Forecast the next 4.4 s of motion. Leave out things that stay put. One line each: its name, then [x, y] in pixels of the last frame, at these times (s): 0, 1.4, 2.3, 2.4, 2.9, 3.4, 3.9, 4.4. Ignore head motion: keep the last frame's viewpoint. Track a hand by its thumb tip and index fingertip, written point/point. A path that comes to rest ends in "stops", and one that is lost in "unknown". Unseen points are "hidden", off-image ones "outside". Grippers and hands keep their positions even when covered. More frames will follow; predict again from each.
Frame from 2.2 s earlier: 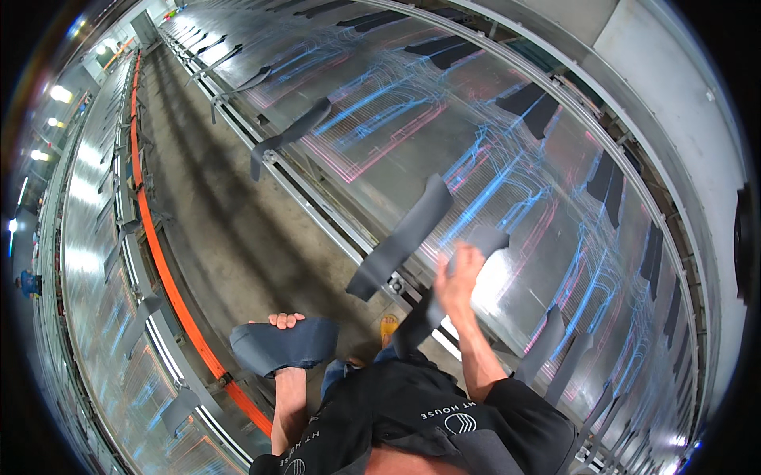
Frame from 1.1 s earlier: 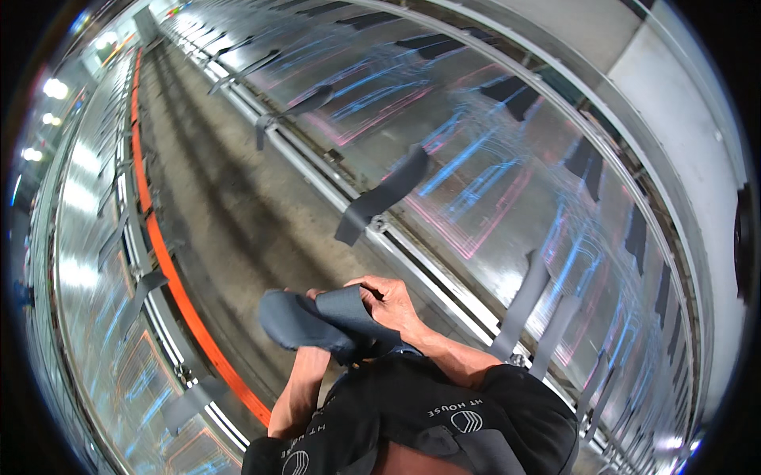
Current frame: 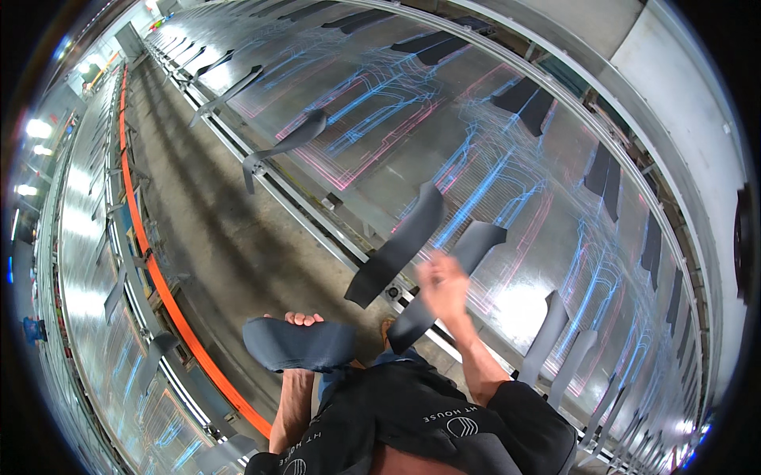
stack of gray fabric strips: [298, 343] [194, 236] [158, 189] [162, 187] [159, 169] [149, 149] [136, 133] [148, 129]
gray fabric strip: hidden hidden [161, 173] [183, 150] [262, 114] stops
left hand: [269, 316]/[290, 324] [182, 221]/[188, 220] [163, 179]/[168, 175] [163, 176]/[165, 173] [155, 162]/[158, 158] [153, 146]/[155, 143] [144, 131]/[147, 129] [148, 124]/[148, 122]
right hand: [420, 275]/[429, 260] [346, 154]/[358, 146] [165, 155]/[165, 154] [191, 130]/[187, 132] [244, 107]/[249, 100] [153, 147]/[153, 141] [142, 122]/[140, 119] [226, 77]/[229, 78]

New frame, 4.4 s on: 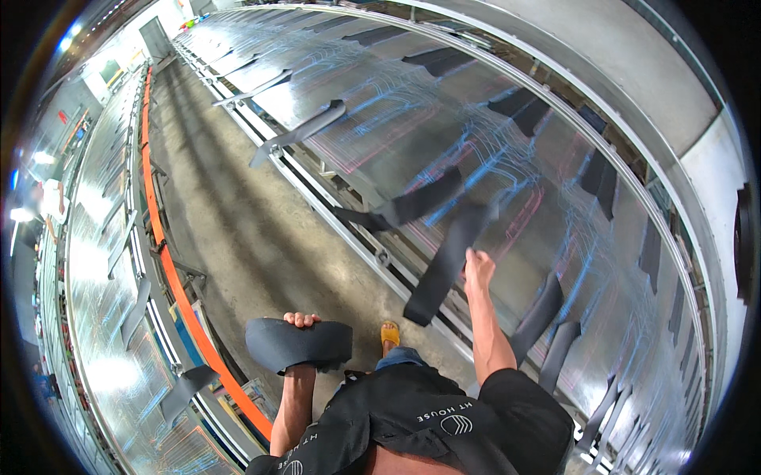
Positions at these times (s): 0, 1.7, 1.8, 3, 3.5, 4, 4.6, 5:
stack of gray fabric strips: [297, 343] [202, 209] [203, 207] [186, 160] [177, 145] [166, 126] [172, 119] [169, 112]
gray fabric strip: [448, 261] [444, 231] [444, 231] [444, 231] hidden hidden hidden hidden
gray fabric strip: hidden hidden hidden [263, 119] [269, 100] stops
left hand: [281, 320]/[288, 324] [197, 197]/[199, 195] [197, 195]/[199, 193] [184, 151]/[184, 149] [178, 139]/[180, 136] [173, 126]/[175, 124] [172, 114]/[172, 112] [171, 108]/[172, 106]
right hand: [468, 249]/[470, 251] [286, 146]/[294, 139] [264, 151]/[272, 144] [278, 92]/[277, 93] [183, 124]/[185, 111] [168, 122]/[169, 120] [249, 78]/[252, 81] [174, 97]/[177, 88]

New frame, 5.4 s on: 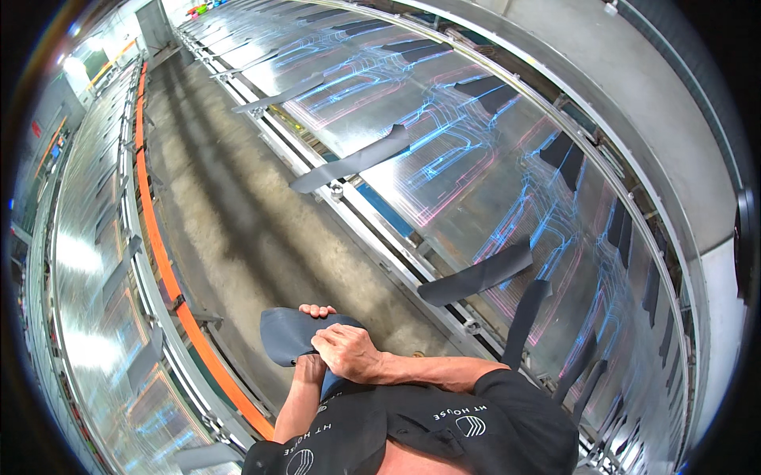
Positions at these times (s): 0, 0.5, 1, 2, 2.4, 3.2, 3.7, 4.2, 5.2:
stack of gray fabric strips: [296, 334] [267, 283] [242, 242] [199, 177] [192, 155] [171, 117] [177, 117] [172, 91] [171, 82]
gray fabric strip: hidden [336, 230] [395, 191] [395, 191] [395, 191] [395, 191] hidden hidden hidden
gray fabric strip: hidden hidden hidden [242, 143] [305, 132] [322, 123] [322, 123] hidden hidden
left hand: [296, 313]/[304, 310] [258, 260]/[261, 261] [232, 225]/[237, 223] [199, 164]/[200, 162] [191, 146]/[192, 143] [180, 118]/[183, 115] [176, 111]/[176, 108] [175, 89]/[178, 87] [167, 80]/[171, 77]
right hand: [321, 352]/[317, 343] [364, 203]/[355, 206] [374, 180]/[383, 170] [257, 113]/[250, 117] [314, 111]/[323, 108] [175, 111]/[176, 107] [270, 68]/[270, 71] [177, 94]/[180, 85] [237, 46]/[236, 48]

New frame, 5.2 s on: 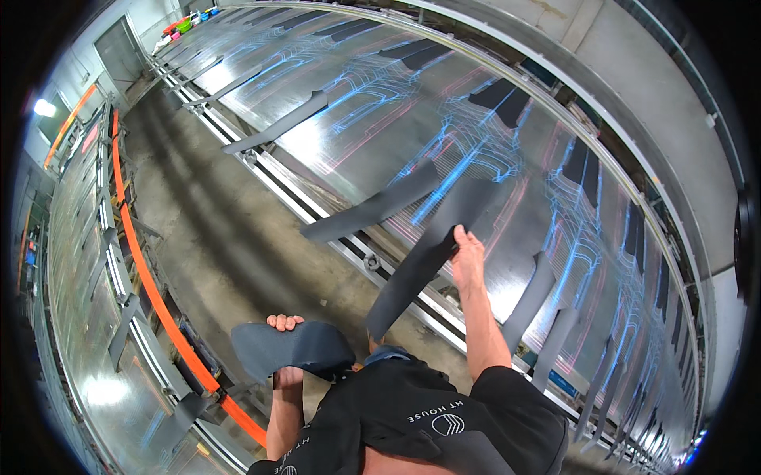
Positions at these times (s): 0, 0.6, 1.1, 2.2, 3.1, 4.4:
stack of gray fabric strips: [291, 348] [229, 298] [199, 269] [161, 198] [158, 172] [133, 136]
gray fabric strip: hidden hidden [211, 251] [291, 148] stops
gray fabric strip: hidden hidden hidden hidden [179, 112] [182, 85]
left hand: [257, 328]/[273, 326] [230, 285]/[235, 282] [202, 250]/[211, 248] [166, 194]/[167, 190] [150, 164]/[155, 159] [138, 135]/[141, 131]
right hand: [458, 225]/[454, 229] [244, 303]/[232, 277] [220, 234]/[206, 223] [169, 201]/[166, 191] [202, 110]/[198, 112] [136, 133]/[135, 128]

